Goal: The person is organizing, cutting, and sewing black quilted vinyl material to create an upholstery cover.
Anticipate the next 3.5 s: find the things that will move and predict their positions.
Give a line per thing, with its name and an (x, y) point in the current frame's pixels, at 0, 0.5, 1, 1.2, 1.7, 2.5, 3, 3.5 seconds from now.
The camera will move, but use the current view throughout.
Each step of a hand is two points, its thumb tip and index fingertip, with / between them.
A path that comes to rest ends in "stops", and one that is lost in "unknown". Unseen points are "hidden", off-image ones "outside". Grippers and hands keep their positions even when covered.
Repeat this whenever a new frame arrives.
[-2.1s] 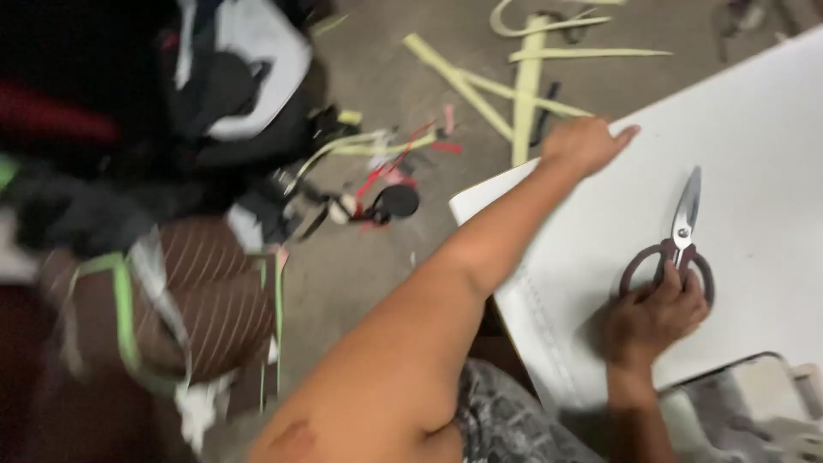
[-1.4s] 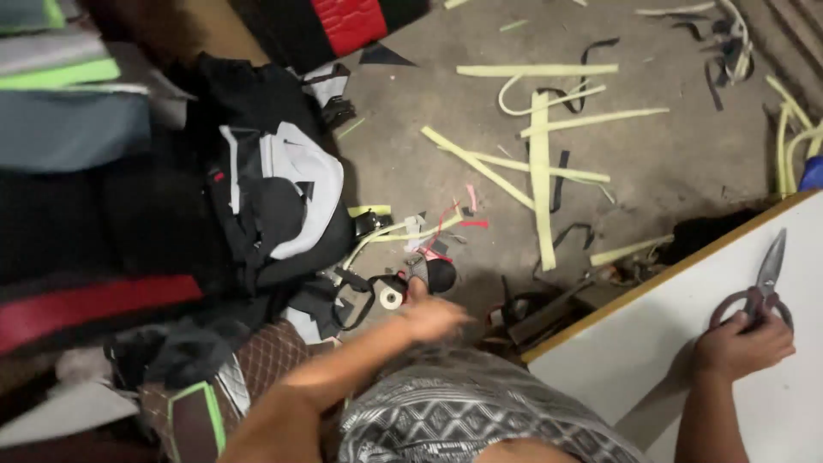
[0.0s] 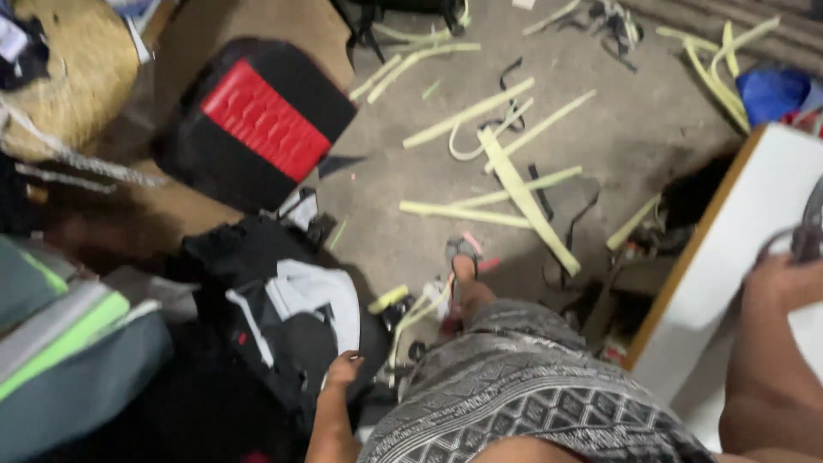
maroon-handled scissors: (808, 237) (803, 309) (809, 307) (815, 313) outside hidden hidden hidden
beige plastic chair: hidden hidden hidden hidden hidden outside outside (627, 452)
left hand: (369, 351)/(365, 348) (403, 453)/(397, 448) (505, 399)/(498, 382) (552, 384)/(553, 375) (704, 346)/(672, 319) outside outside outside
right hand: (793, 253)/(814, 231) (781, 331)/(815, 321) (783, 329)/(820, 314) (788, 331)/(812, 320) outside (822, 450)/outside outside outside

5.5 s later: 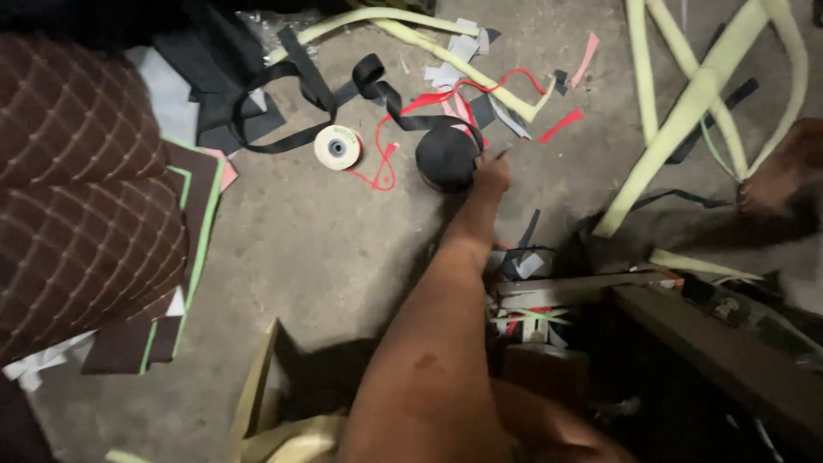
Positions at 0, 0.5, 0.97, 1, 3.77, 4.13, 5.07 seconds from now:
black quilted vinyl cover: outside outside outside outside outside (733, 450) (669, 350)
black webbing strap: (447, 154) (445, 155) (493, 237) (488, 251) outside outside outside
left hand: (508, 168)/(508, 147) (489, 154)/(485, 146) (537, 311)/(541, 307) (528, 327)/(534, 325) outside outside outside

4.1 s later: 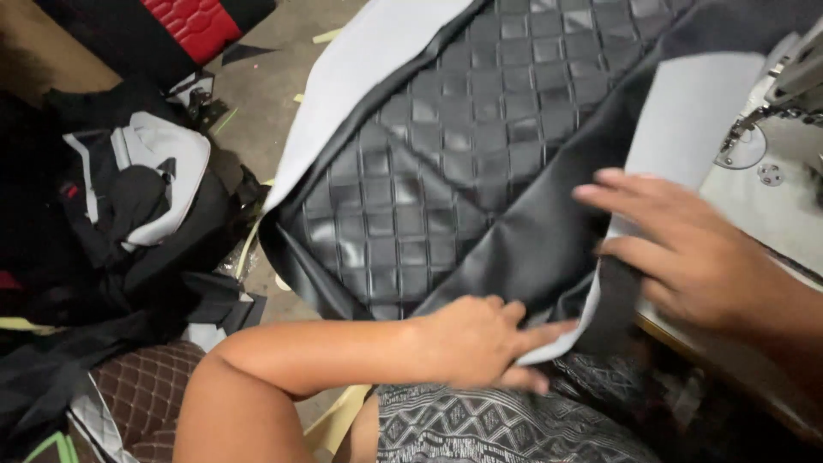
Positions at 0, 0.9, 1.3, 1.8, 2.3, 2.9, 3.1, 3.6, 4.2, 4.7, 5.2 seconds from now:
black quilted vinyl cover: (469, 167) (438, 173) (498, 173) (514, 193) (496, 212) (485, 246) (487, 248) stops
black webbing strap: (658, 320) (595, 351) (554, 378) (707, 437) outside (658, 263) (657, 267) (657, 267) (662, 259) (670, 263) (662, 273)
left hand: (543, 382)/(573, 320) (268, 33)/(235, 37) (615, 100)/(638, 45) (705, 111)/(708, 58) (693, 135)/(695, 47) (689, 165)/(705, 156) (689, 185)/(714, 167) (686, 191)/(709, 170) (683, 187)/(712, 166) (689, 189)/(717, 169) (690, 190)/(723, 171)
right hand: (632, 265)/(606, 249) (632, 325)/(613, 310) (584, 361)/(565, 342) outside/(729, 453) outside (699, 191)/(682, 211) (702, 191)/(689, 215) (703, 189)/(691, 220) (691, 199)/(712, 194) (710, 193)/(718, 203) (697, 212)/(716, 192)

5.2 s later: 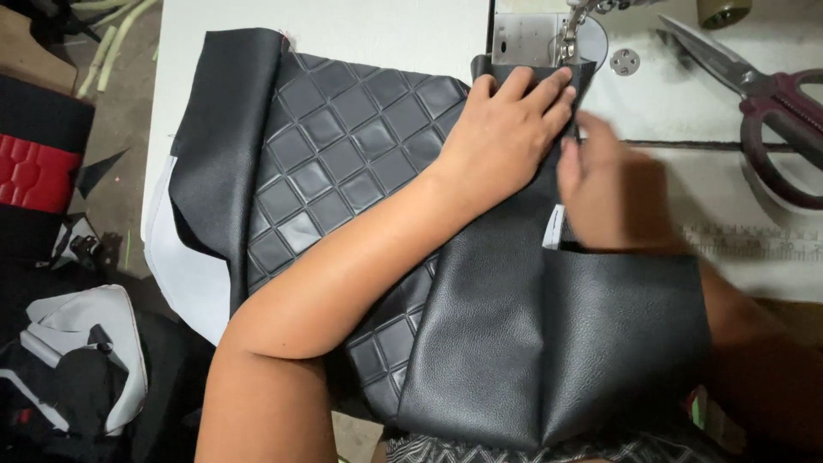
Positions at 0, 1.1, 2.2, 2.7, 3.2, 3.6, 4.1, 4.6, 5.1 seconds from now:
black quilted vinyl cover: (431, 238) (411, 241) (418, 261) (415, 232) (420, 234) (418, 236) (428, 245) (426, 237) (423, 226)
black webbing strap: (568, 234) (560, 226) (560, 226) (554, 207) (563, 197) (580, 194) (571, 178) hidden hidden
left hand: (551, 128)/(571, 89) (540, 131)/(566, 94) (539, 146)/(566, 104) (543, 116)/(552, 75) (550, 102)/(559, 67) (556, 88)/(547, 79) (556, 104)/(563, 73) (544, 129)/(561, 94) (560, 109)/(568, 84)
right hand: (571, 145)/(577, 114) (562, 43)/(587, 52) (615, 48)/(638, 87) outside (611, 109)/(610, 126) (560, 152)/(571, 132) (560, 187)/(573, 160) (561, 184)/(564, 161) (558, 170)/(573, 137)

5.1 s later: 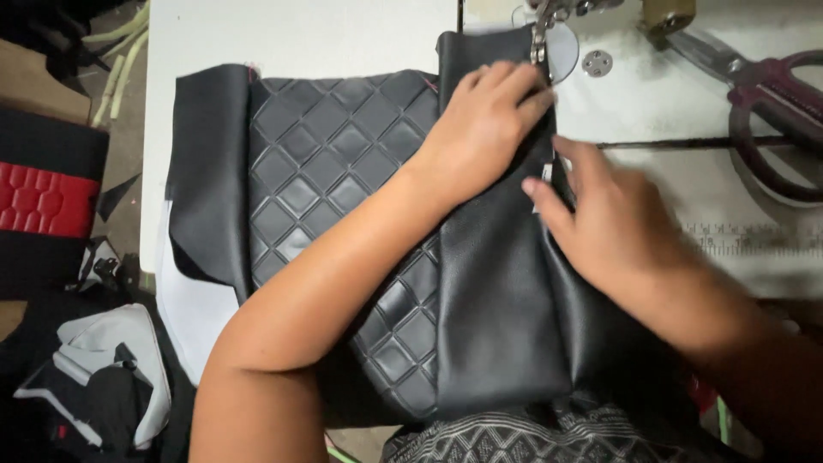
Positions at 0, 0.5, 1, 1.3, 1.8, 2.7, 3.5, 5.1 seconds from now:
black quilted vinyl cover: (411, 242) (410, 204) (401, 164) (391, 158) (381, 160) (394, 159) (389, 140) (309, 148)
left hand: (540, 116)/(548, 89) (551, 78)/(525, 86) (547, 70)/(518, 65) (523, 122)/(531, 98) (514, 93)/(528, 86) (517, 134)/(539, 102) (522, 90)/(522, 93) unknown
right hand: (543, 178)/(558, 143) (546, 148)/(542, 118) (556, 121)/(559, 112) (552, 111)/(559, 113) (556, 100)/(570, 105) (545, 127)/(552, 110) (553, 109)/(543, 102) (543, 103)/(550, 101)

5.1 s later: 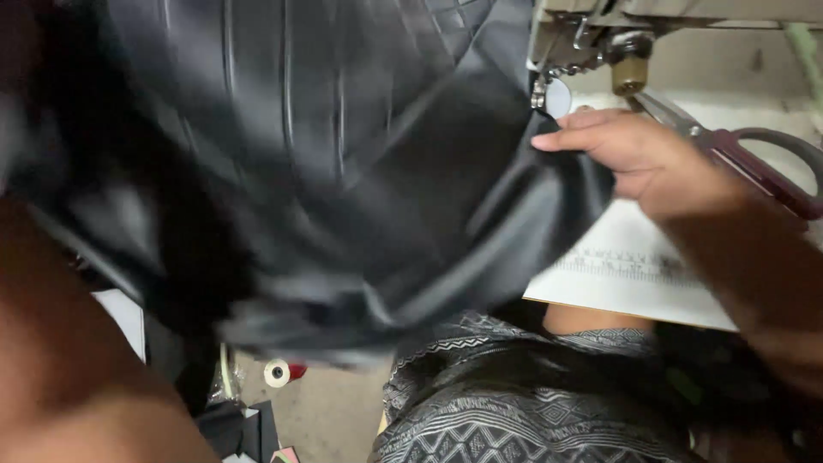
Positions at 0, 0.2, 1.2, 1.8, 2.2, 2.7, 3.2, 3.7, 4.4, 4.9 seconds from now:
black quilted vinyl cover: (334, 154) (404, 107) (385, 114) (374, 122) (384, 110) (377, 104) (366, 123) (364, 102) stops
black webbing strap: hidden (527, 267) (547, 264) (565, 278) (565, 275) (565, 281) (563, 277) (557, 260) stops
right hand: (539, 143)/(545, 142) (541, 140)/(547, 138) (548, 170)/(557, 140) (554, 153)/(554, 135) (547, 160)/(548, 152) (539, 171)/(546, 167) (543, 167)/(544, 163) (542, 164)/(544, 145) (555, 213)/(565, 165) (558, 216)/(553, 169)

